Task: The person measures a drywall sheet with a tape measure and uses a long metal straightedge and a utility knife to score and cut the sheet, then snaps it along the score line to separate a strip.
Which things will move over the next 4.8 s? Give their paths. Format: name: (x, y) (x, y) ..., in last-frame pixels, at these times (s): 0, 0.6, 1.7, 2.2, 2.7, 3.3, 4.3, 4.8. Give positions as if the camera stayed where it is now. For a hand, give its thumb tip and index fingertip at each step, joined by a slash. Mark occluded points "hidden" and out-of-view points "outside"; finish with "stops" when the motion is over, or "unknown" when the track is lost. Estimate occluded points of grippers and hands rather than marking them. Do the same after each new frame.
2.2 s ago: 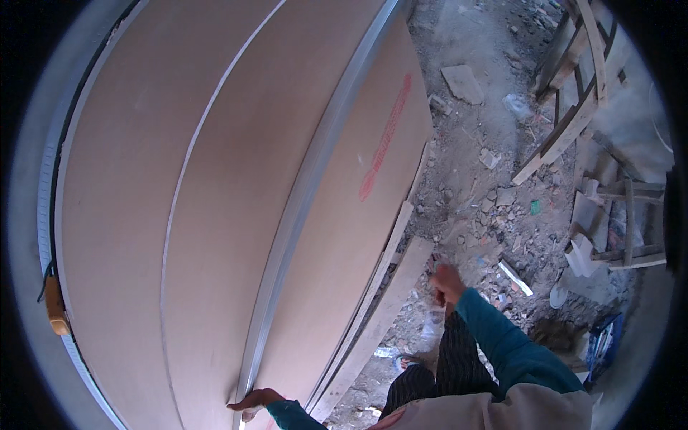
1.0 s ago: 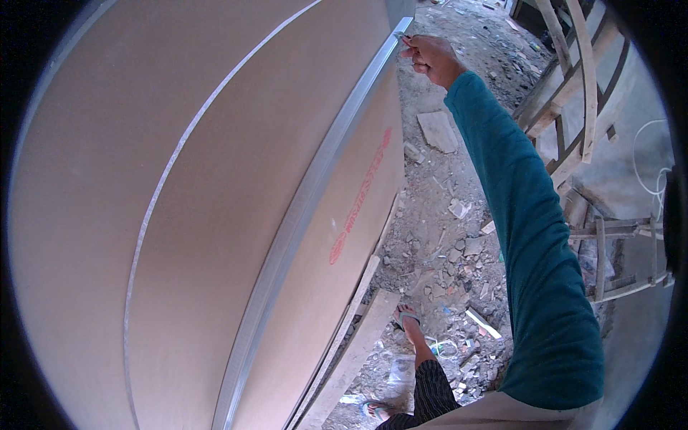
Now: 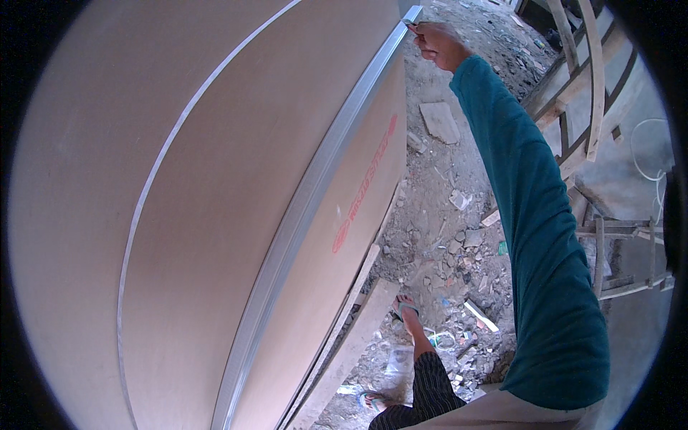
red utility knife: (413, 27) (408, 30) (396, 52) (384, 79) (369, 114) (342, 169) (272, 348) (249, 406)
long metal straightedge: hidden hidden hidden (259, 288) (256, 298) (248, 321) (228, 385) (223, 401)
right hand: (415, 27)/(410, 33) (414, 29)/(410, 38) (400, 54)/(392, 55) (386, 86)/(376, 82) (368, 124)/(359, 113) (341, 191)/(336, 164) (279, 369)/(269, 332) (262, 421)/(251, 394)

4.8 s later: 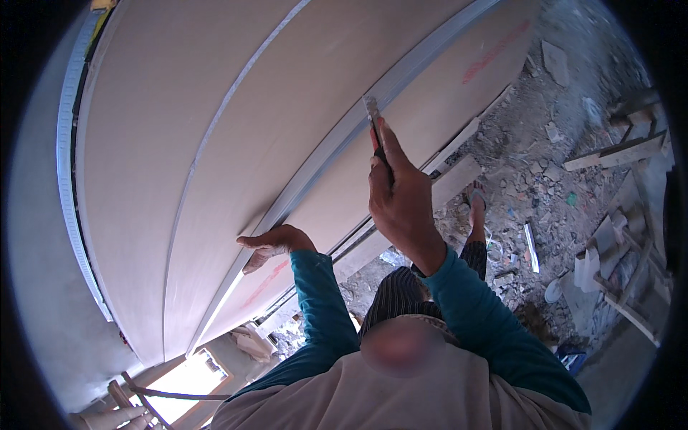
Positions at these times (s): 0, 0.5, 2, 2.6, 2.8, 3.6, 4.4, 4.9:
red utility knife: (377, 134) (384, 152) (385, 118) (424, 143) (352, 168) (353, 142) (368, 138) (287, 255)
long metal straightedge: (295, 191) (289, 207) (306, 197) (288, 212) (280, 219) (239, 270) (243, 271) (217, 303)
left hand: (239, 245)/(248, 263) (245, 242)/(250, 266) (246, 238)/(247, 273) (245, 239)/(249, 270) (247, 237)/(252, 267) (252, 288)/(218, 313) (248, 286)/(213, 312) (243, 286)/(221, 310)
right hand: (381, 158)/(387, 122) (391, 182)/(382, 146) (426, 117)/(381, 106) (391, 156)/(405, 151) (324, 185)/(335, 176) (329, 152)/(343, 139) (341, 153)/(360, 131) (289, 255)/(293, 242)

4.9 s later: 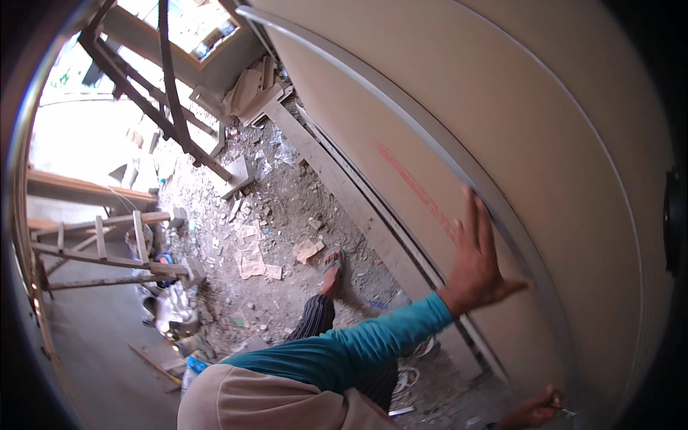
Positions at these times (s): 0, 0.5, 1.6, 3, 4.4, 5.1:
red utility knife: (559, 408) (330, 52) (253, 10) (264, 17) (351, 64) (411, 116)
long metal straightedge: (473, 172) (404, 70) (428, 65) (281, 11) (481, 148) (496, 189)
left hand: (523, 285)/(477, 198) (534, 284)/(512, 216) (520, 311)/(522, 236) (520, 297)/(522, 236) (519, 285)/(523, 253) (520, 274)/(517, 252)
right hand: (548, 383)/(553, 382) (329, 69)/(330, 46) (261, 16)/(268, 11) (274, 25)/(280, 18) (367, 92)/(370, 62) (432, 165)/(436, 128)

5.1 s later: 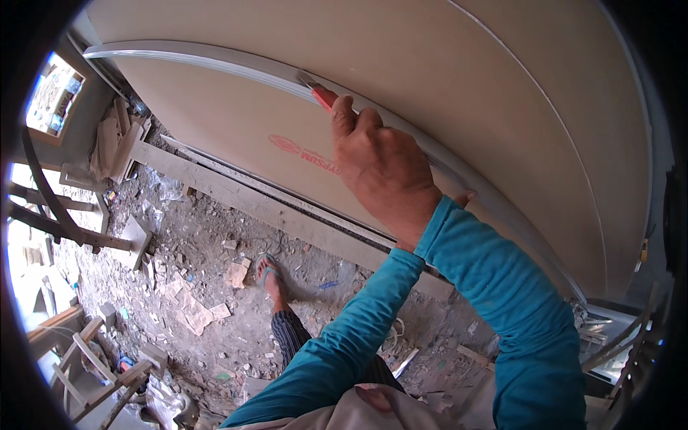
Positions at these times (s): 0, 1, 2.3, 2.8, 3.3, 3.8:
red utility knife: (324, 96) (472, 190) (563, 289) (537, 272) (525, 275) (432, 300)
long metal straightedge: (414, 135) (484, 172) (521, 223) (604, 277) (555, 264) (456, 273)
left hand: (471, 199)/(453, 181) (465, 193)/(415, 149) (450, 184)/(411, 137) (436, 175)/(393, 135) (418, 167)/(369, 149) (317, 239)/(308, 233)
right hand: (361, 137)/(355, 100) (486, 229)/(489, 197) (556, 304)/(564, 292) (551, 263)/(543, 266) (534, 259)/(528, 266) (438, 287)/(436, 292)

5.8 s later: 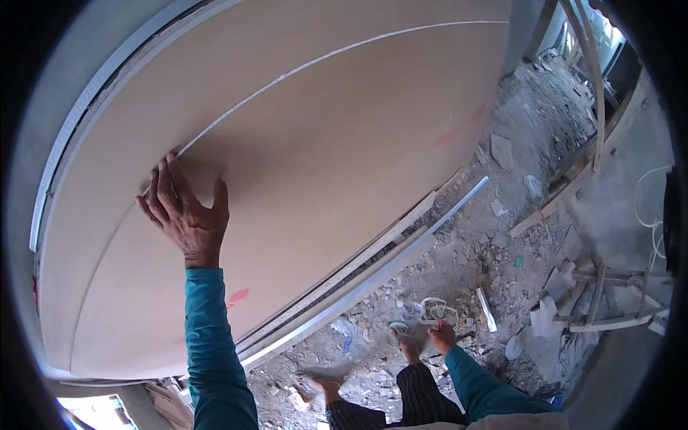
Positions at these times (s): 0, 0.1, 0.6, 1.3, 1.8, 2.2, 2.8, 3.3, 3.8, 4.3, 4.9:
red utility knife: (440, 326) (447, 326) (422, 241) (387, 106) (417, 171) (327, 94) (312, 69) (331, 95) (307, 88) (297, 90) (469, 196)
brown drywall sheet with red logo: (301, 188) (313, 184) (304, 195) (304, 210) (298, 203) (288, 206) (288, 203) (294, 214) (302, 236) (309, 228) (348, 197)
left hand: (219, 169)/(174, 144) (221, 170)/(177, 147) (222, 153)/(188, 158) (234, 162)/(192, 187) (231, 148)/(190, 172) (238, 161)/(192, 186) (233, 146)/(192, 175) (245, 167)/(198, 184) (238, 163)/(204, 166) (270, 276)/(252, 213) (269, 269)/(245, 201)
right hand: (429, 328)/(435, 333) (432, 328)/(438, 333) (401, 242)/(401, 241) (356, 112)/(381, 131) (393, 157)/(402, 153) (318, 98)/(321, 77) (298, 88)/(328, 78) (311, 104)/(339, 89) (295, 104)/(308, 89) (287, 107)/(299, 95) (454, 197)/(457, 209)

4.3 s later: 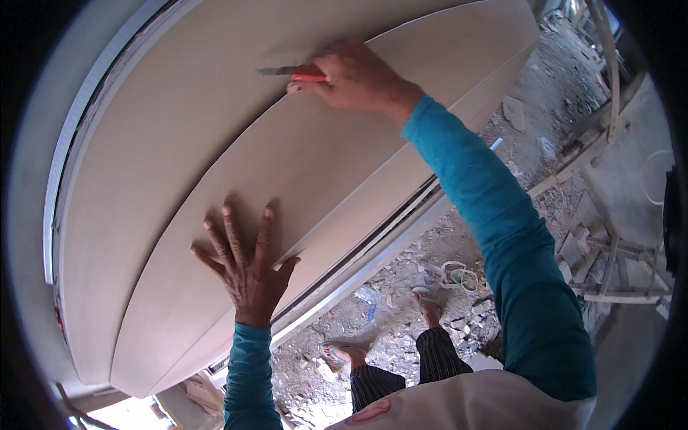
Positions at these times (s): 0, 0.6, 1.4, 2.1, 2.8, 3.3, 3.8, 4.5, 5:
red utility knife: (302, 74) (485, 166) (465, 128) (546, 61) (541, 41) (538, 40) (538, 43) (536, 48) (529, 51)
brown drywall sheet with red logo: (328, 210) (380, 167) (369, 162) (400, 107) (394, 116) (393, 119) (396, 121) (390, 131) (380, 137)
left hand: (296, 266)/(271, 210) (294, 259)/(263, 199) (297, 252)/(261, 197) (275, 232)/(235, 190) (255, 244)/(223, 197) (261, 241)/(231, 192) (265, 237)/(228, 193) (268, 236)/(230, 193) (260, 239)/(225, 196)
right hand: (294, 94)/(305, 79) (471, 168)/(474, 179) (468, 147)/(477, 127) (545, 63)/(541, 59) (539, 41)/(535, 39) (540, 41)/(538, 44) (538, 44)/(538, 49) (535, 47)/(536, 53) (530, 51)/(532, 59)

